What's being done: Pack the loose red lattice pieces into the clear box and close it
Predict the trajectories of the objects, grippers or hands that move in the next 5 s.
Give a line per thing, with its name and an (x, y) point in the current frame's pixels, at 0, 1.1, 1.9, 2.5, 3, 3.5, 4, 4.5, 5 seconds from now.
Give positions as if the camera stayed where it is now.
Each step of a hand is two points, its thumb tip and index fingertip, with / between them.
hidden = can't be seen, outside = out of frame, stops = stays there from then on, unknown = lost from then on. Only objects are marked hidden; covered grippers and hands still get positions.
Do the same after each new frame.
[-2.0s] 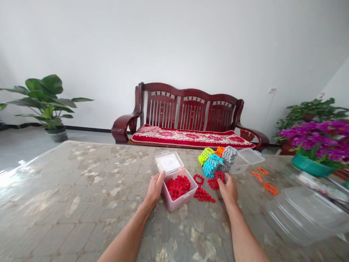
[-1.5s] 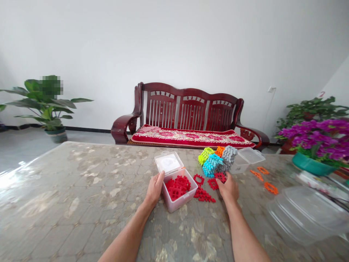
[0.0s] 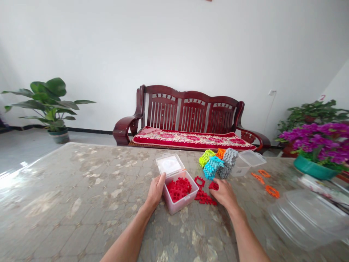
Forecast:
round red lattice pieces: (214, 186) (213, 186) (203, 180) (194, 175) (178, 181) (175, 187) stops

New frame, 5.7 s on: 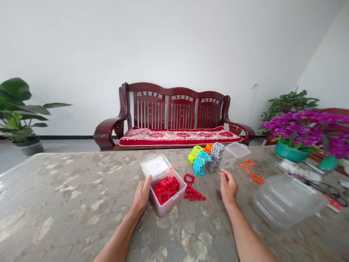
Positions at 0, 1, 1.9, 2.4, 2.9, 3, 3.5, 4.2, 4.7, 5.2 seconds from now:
red lattice piece: (197, 196) (197, 196) (197, 196) (196, 196) (197, 193) (196, 193) (193, 183) (168, 191) hidden hidden
right hand: (222, 172)/(219, 169) (194, 184)/(193, 183) (197, 176)/(195, 172) (195, 190)/(196, 184) (196, 199)/(195, 193) (196, 198)/(195, 192) (198, 180)/(197, 178) (179, 189)/(173, 187) (189, 192)/(186, 185) (191, 191)/(188, 184)

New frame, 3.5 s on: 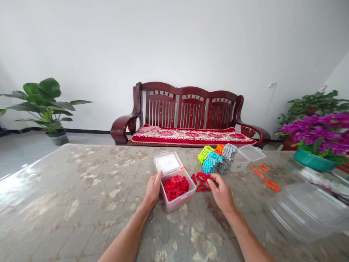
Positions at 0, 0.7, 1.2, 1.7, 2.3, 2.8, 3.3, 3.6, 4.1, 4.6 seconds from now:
red lattice piece: (203, 183) (179, 187) hidden hidden hidden hidden hidden hidden hidden hidden
red lattice piece: (200, 188) (200, 188) (200, 188) (201, 187) (202, 187) (201, 185) (201, 185) (199, 180) (201, 177) (180, 184)
right hand: (209, 180)/(207, 178) (190, 186)/(184, 185) (199, 191)/(196, 183) (201, 190)/(198, 183) (202, 190)/(201, 181) (202, 191)/(200, 184) (201, 189)/(198, 187) (203, 183)/(202, 181) (203, 180)/(205, 176) (189, 186)/(184, 186)

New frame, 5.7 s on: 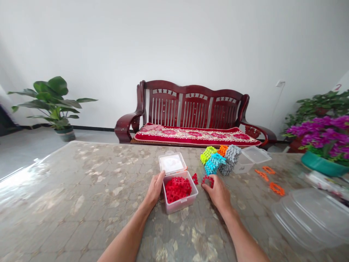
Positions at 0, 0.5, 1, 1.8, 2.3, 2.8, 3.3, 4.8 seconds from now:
red square lattice frame: (208, 181) (209, 175) (185, 187) hidden hidden hidden hidden hidden
small red lattice piece: (195, 178) (195, 178) (195, 178) (195, 178) (198, 178) (192, 188) (194, 186) hidden
left hand: (166, 170)/(174, 174) (168, 171)/(175, 175) (171, 173)/(177, 178) (172, 178)/(178, 179) stops
right hand: (204, 183)/(208, 177) (209, 176)/(206, 174) (189, 186)/(185, 177) (203, 176)/(198, 170) (196, 182)/(194, 176) (198, 183)/(189, 185) (197, 187)/(190, 182) (189, 183)/(183, 184)

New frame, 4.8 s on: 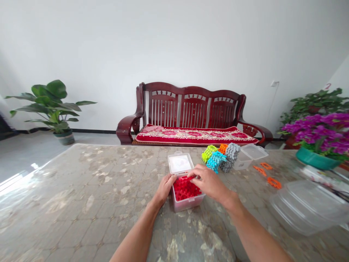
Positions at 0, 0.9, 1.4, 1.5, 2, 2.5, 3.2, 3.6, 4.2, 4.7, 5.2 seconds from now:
right hand: (193, 180)/(188, 180) (196, 187)/(192, 187) (192, 182)/(187, 183) (187, 181)/(183, 180) (187, 182)/(182, 182) (186, 185)/(183, 185) (189, 179)/(186, 184) (183, 184)/(179, 183) (192, 178)/(186, 180) (197, 186)/(193, 186) (194, 190)/(192, 190)

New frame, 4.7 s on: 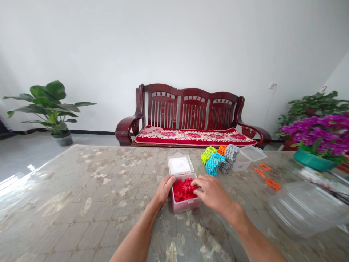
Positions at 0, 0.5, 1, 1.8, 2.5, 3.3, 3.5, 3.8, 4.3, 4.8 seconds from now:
right hand: (197, 188)/(193, 187) (194, 192)/(191, 191) (192, 189)/(186, 186) (185, 178)/(182, 181) (195, 175)/(191, 176) (187, 181)/(180, 183) (187, 182)/(182, 183) (184, 182)/(184, 181) (181, 183)/(179, 186) (181, 184)/(178, 185)

